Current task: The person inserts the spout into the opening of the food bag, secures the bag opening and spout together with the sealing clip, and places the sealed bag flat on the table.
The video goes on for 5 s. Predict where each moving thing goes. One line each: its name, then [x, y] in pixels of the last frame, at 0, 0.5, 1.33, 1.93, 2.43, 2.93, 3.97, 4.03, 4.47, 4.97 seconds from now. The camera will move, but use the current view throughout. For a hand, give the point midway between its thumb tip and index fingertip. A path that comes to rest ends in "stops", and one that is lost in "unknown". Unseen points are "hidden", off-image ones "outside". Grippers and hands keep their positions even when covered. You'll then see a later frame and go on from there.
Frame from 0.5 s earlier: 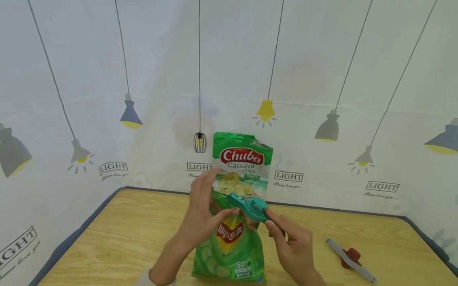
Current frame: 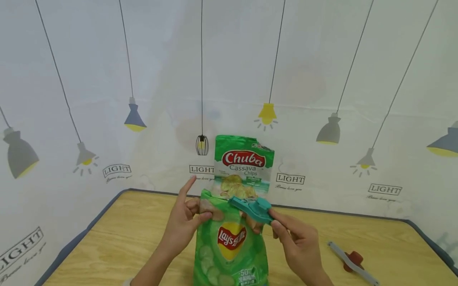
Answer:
green Lay's chip bag: [230, 246] [225, 244] [233, 246] [227, 242] [205, 240] [182, 232] [166, 226] stops
teal sealing clip with spout: [255, 211] [250, 211] [257, 209] [249, 204] [227, 200] [205, 193] [193, 191] [193, 191] [196, 198] [196, 199]
left hand: [206, 190] [202, 190] [209, 237] [210, 239] [190, 241] [166, 232] [148, 220] [148, 221] [146, 222] [137, 218]
right hand: [271, 213] [268, 212] [272, 208] [249, 259] [226, 259] [199, 255] [181, 248] [181, 248] [182, 248] [199, 245]

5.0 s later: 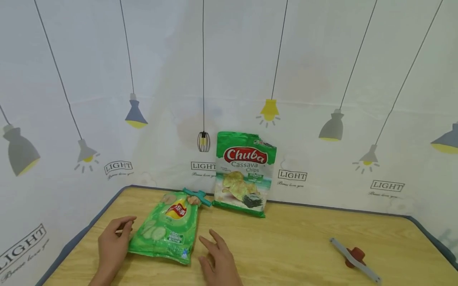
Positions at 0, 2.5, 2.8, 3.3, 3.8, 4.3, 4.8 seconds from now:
gray sealing clip: [354, 261] hidden [345, 254] [327, 242] [282, 247] [280, 252] [278, 256]
red capped spout: [356, 256] hidden [348, 250] [330, 239] [285, 243] [283, 247] [281, 250]
left hand: [140, 215] [260, 251] [261, 254] [258, 241] [254, 229] [260, 235] [262, 241]

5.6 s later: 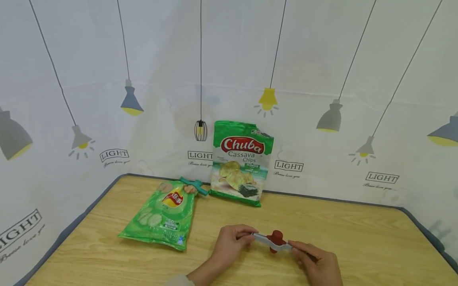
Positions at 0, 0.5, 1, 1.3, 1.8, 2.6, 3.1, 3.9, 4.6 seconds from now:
gray sealing clip: [273, 245] [272, 244] [271, 246] [272, 246] [272, 248] [269, 251] [268, 257] [263, 267] [272, 254]
red capped spout: [276, 239] [276, 238] [275, 240] [276, 240] [275, 241] [272, 245] [270, 248] [265, 257] [260, 243]
left hand: [256, 229] [254, 227] [254, 227] [255, 229] [256, 233] [252, 237] [262, 236] [267, 244] [261, 231]
right hand: [289, 241] [289, 241] [287, 244] [288, 244] [288, 243] [282, 249] [281, 251] [276, 257] [286, 250]

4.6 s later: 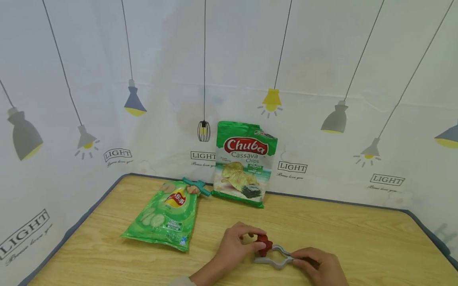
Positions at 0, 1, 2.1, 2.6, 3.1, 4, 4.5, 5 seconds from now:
Chuba cassava chip bag: [245, 164] [245, 164] [245, 164] [245, 164] [244, 163] [247, 168] [246, 171] [248, 179]
gray sealing clip: [276, 257] [304, 239] [309, 239] stops
red capped spout: [263, 245] [261, 253] [262, 254] [260, 254] [259, 257] [262, 255] [266, 249] [271, 244]
left hand: [264, 233] [263, 237] [233, 197] [224, 179] [231, 182] [233, 190] [236, 195] [235, 194]
right hand: [289, 252] [317, 241] [275, 237] [262, 239] [259, 243] [261, 244] [265, 238] [270, 232]

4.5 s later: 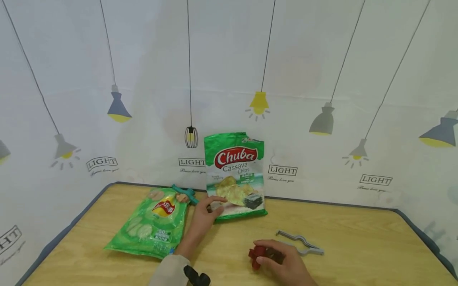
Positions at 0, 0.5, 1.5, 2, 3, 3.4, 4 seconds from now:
Chuba cassava chip bag: [235, 176] [238, 184] [252, 197] [252, 199] [234, 215] [230, 216] [228, 223]
red capped spout: [258, 256] [262, 250] [298, 204] [303, 190] [289, 188] [292, 184] [276, 196]
left hand: [226, 201] [225, 200] [237, 192] [237, 189] [214, 192] [214, 187] [217, 191]
right hand: [256, 244] [261, 238] [298, 199] [304, 187] [291, 185] [292, 183] [272, 195]

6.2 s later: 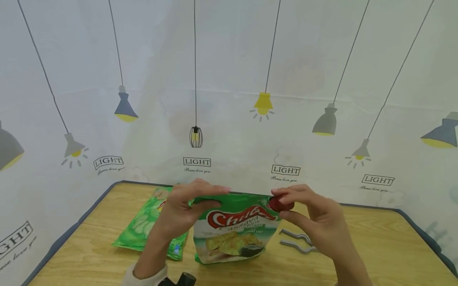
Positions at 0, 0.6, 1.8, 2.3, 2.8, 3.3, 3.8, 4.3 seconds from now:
Chuba cassava chip bag: [235, 226] [232, 225] [237, 229] [239, 230] [240, 231] [239, 235] stops
red capped spout: [281, 203] [279, 200] [273, 206] [273, 209] [270, 208] [268, 211] stops
left hand: [226, 197] [225, 183] [252, 201] [255, 201] [253, 197] [249, 199] stops
right hand: [280, 205] [278, 203] [272, 209] [274, 210] [294, 197] [313, 219] [318, 227] [312, 234]

